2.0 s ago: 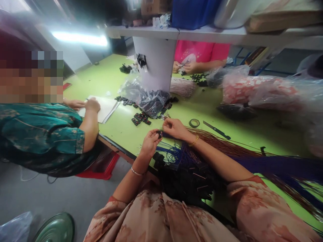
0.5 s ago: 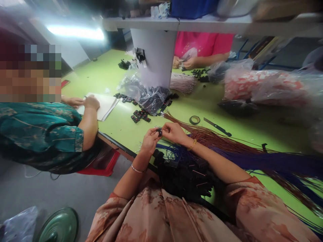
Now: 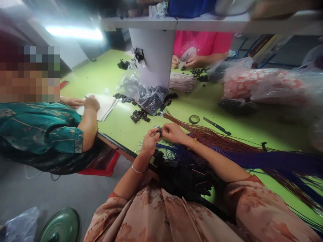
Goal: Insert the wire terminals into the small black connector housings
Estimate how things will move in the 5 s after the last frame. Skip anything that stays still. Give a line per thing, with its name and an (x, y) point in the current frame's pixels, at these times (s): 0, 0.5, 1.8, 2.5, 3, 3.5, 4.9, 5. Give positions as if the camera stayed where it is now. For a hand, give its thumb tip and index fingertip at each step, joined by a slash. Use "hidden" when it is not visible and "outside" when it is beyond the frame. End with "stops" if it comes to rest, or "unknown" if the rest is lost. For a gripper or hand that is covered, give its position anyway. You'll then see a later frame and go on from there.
small black connector housing: hidden hidden (149, 129) (152, 129) (154, 133) (152, 134) (155, 131) (156, 131)
left hand: (161, 133)/(158, 130) (203, 170)/(212, 168) (149, 129)/(149, 125) (154, 132)/(152, 128) (156, 133)/(153, 131) (153, 134)/(152, 131) (156, 131)/(154, 128) (157, 132)/(154, 129)
right hand: (164, 132)/(164, 134) (160, 137)/(161, 138) (156, 131)/(159, 135) (156, 132)/(160, 136) (157, 133)/(159, 137) (166, 127)/(166, 129) (160, 134)/(162, 135) (160, 134)/(162, 135)

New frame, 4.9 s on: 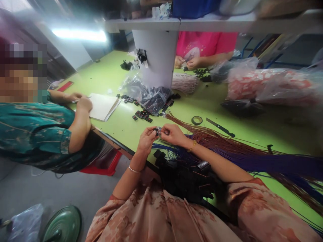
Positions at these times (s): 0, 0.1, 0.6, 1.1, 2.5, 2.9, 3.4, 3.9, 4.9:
brown wire with terminal: hidden hidden hidden (174, 119) (165, 130) (165, 130) (164, 131) hidden hidden
blue wire with terminal: (163, 132) (163, 132) (164, 132) (171, 133) hidden hidden hidden hidden hidden
left hand: (158, 132)/(155, 129) (159, 132)/(156, 129) (160, 131)/(157, 129) (160, 131)/(157, 128) (159, 131)/(158, 129) (159, 131)/(157, 129) (161, 132)/(158, 130) (202, 173)/(212, 167) (152, 133)/(151, 126)
right hand: (162, 135)/(164, 135) (162, 134)/(163, 135) (163, 133)/(163, 135) (175, 120)/(176, 120) (165, 132)/(166, 132) (164, 132)/(165, 133) (164, 132)/(164, 134) (162, 138)/(162, 139) (161, 136)/(161, 137)

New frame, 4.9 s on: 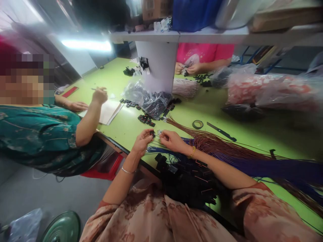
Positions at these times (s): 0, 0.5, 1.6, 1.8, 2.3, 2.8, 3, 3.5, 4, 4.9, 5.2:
small black connector housing: (152, 134) (156, 136) (156, 139) (157, 139) (160, 136) stops
brown wire with terminal: hidden hidden hidden hidden hidden hidden hidden hidden (175, 122) (167, 119) (166, 132)
blue wire with terminal: hidden hidden (166, 134) (166, 132) (163, 131) (166, 136) (166, 136) (166, 137) (175, 138) (174, 137) hidden
left hand: (154, 136)/(152, 129) (157, 139)/(158, 131) (158, 141)/(158, 134) (159, 138)/(158, 134) (159, 136)/(158, 133) (160, 136)/(159, 133) (160, 136)/(159, 133) (163, 136)/(160, 134) stops
right hand: (162, 140)/(163, 141) (163, 140)/(164, 141) (168, 134)/(168, 134) (169, 132)/(168, 134) (163, 132)/(163, 134) (166, 138)/(168, 141) (166, 138)/(168, 141) (165, 139)/(166, 142) (176, 122)/(176, 123) (167, 121)/(167, 123) (167, 131)/(168, 133)

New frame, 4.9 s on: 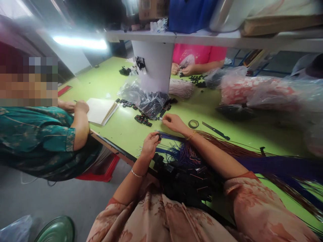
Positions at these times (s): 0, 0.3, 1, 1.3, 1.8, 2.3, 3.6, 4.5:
brown wire with terminal: (164, 119) (163, 132) (164, 135) (164, 135) hidden hidden hidden hidden
left hand: (160, 136)/(158, 134) (159, 136)/(157, 134) (159, 136)/(157, 133) (161, 136)/(159, 134) (170, 142)/(170, 138) (171, 138)/(173, 136) (151, 135)/(150, 128) (154, 136)/(153, 131)
right hand: (164, 121)/(164, 123) (164, 131)/(165, 133) (164, 136)/(165, 138) (163, 136)/(164, 139) (164, 134)/(166, 137) (156, 143)/(155, 144) (157, 135)/(159, 138) (156, 137)/(158, 139)

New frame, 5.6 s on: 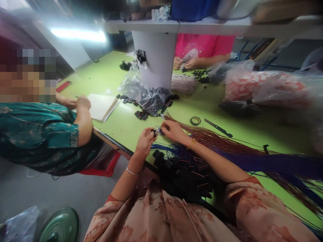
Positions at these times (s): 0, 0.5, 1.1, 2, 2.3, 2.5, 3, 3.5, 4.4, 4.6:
brown wire with terminal: hidden hidden hidden (173, 120) (174, 119) (166, 116) (165, 131) (164, 132) hidden hidden
blue wire with terminal: (161, 128) (161, 131) (162, 132) (172, 134) (172, 134) (172, 134) hidden hidden hidden hidden
left hand: (155, 132)/(153, 129) (156, 132)/(155, 128) (158, 132)/(156, 129) (160, 132)/(158, 131) (160, 132)/(158, 130) (160, 132)/(158, 130) (160, 132)/(158, 130) (163, 134)/(160, 131) (216, 186)/(218, 175) (172, 136)/(171, 133)
right hand: (163, 128)/(162, 130) (161, 132)/(163, 135) (160, 134)/(162, 137) (175, 120)/(176, 120) (177, 118)/(177, 118) (168, 118)/(168, 119) (164, 131)/(166, 134) (164, 132)/(166, 136) (158, 141)/(159, 143) (154, 142)/(154, 143)

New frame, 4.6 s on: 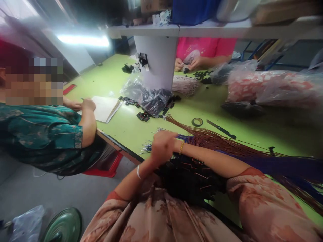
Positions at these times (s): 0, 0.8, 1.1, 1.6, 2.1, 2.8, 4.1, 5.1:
small black connector housing: hidden (146, 127) (148, 129) (151, 132) (153, 133) (152, 135) (156, 132) (160, 134)
blue wire with terminal: hidden hidden hidden hidden hidden (164, 131) (162, 132) (172, 135)
left hand: (173, 137)/(173, 134) (147, 129)/(147, 124) (149, 131)/(148, 124) (152, 133)/(151, 127) (155, 134)/(152, 130) (152, 136)/(152, 131) (156, 132)/(155, 130) (161, 132)/(158, 131)
right hand: (156, 143)/(155, 144) (156, 131)/(156, 132) (157, 132)/(158, 134) (157, 133)/(159, 136) (157, 135)/(159, 137) (166, 132)/(166, 132) (162, 134)/(165, 137) (169, 124)/(170, 126)

